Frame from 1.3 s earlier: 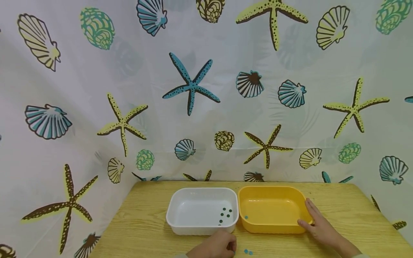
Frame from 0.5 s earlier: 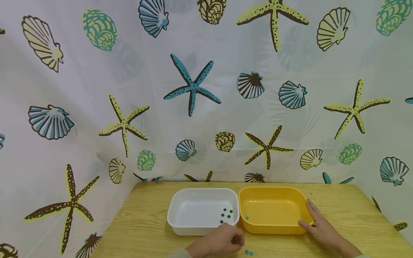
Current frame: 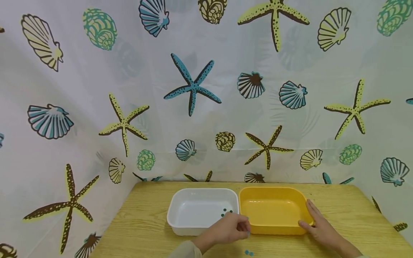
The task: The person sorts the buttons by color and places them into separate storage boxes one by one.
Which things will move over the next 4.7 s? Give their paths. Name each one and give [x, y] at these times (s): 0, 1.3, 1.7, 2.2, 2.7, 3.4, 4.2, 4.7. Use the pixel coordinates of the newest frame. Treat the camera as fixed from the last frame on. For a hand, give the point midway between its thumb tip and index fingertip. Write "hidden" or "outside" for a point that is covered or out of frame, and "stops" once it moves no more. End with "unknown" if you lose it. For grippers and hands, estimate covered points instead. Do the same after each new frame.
small blue button: [248, 234] [260, 216] [261, 216] [260, 215] hidden hidden hidden hidden
left hand: [235, 223] [246, 208] [246, 208] [246, 206] [245, 204] [242, 217] [230, 244] [228, 250]

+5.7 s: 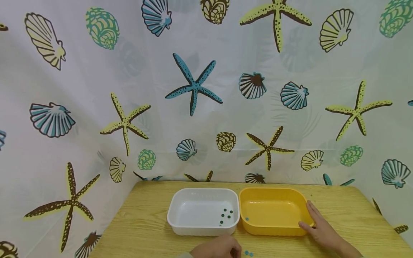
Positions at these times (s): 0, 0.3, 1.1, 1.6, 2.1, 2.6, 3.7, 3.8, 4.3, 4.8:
small blue button: hidden hidden [240, 249] [249, 236] [252, 217] [256, 209] [256, 207] stops
left hand: [226, 250] [222, 247] [226, 237] [235, 225] [238, 209] [242, 201] [243, 199] stops

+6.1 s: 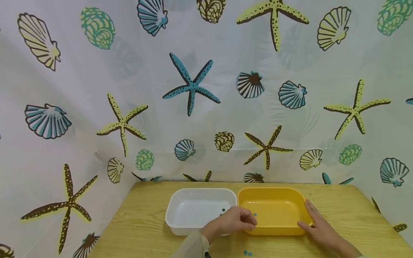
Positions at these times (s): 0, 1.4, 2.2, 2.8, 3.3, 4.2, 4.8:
small blue button: hidden hidden hidden hidden hidden [251, 216] [250, 208]
left hand: [240, 216] [230, 255] [232, 254] [233, 252] [230, 243] [237, 209] [236, 202]

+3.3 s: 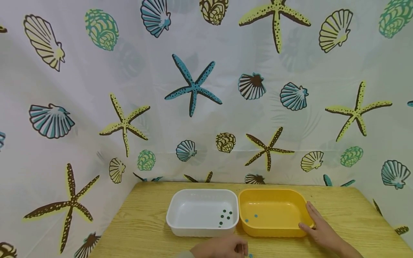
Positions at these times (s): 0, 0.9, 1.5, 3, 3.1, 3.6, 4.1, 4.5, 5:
small blue button: hidden [252, 217] [251, 209] [247, 201] [247, 201] [246, 200] [244, 211] stops
left hand: [231, 244] [238, 210] [237, 203] [233, 194] [233, 193] [233, 191] [233, 194] [233, 204] [237, 224]

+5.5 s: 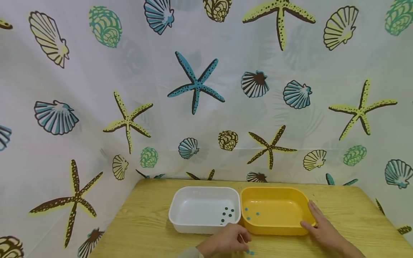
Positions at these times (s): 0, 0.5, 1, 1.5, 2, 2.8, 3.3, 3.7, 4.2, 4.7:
small blue button: [248, 252] [248, 250] [248, 251] [249, 251] [248, 251] [260, 236] [266, 214] [267, 211] [269, 216] [271, 217]
left hand: [234, 234] [235, 239] [235, 241] [234, 240] [233, 240] [244, 225] [250, 205] [251, 203] [253, 207] [254, 208]

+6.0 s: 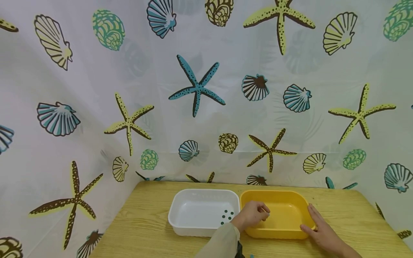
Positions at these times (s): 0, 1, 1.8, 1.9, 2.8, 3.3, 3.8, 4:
small blue button: [268, 214] hidden [262, 226] stops
left hand: [252, 206] [250, 223] [237, 244] [237, 244] [239, 245] [238, 246] [237, 246] [237, 242]

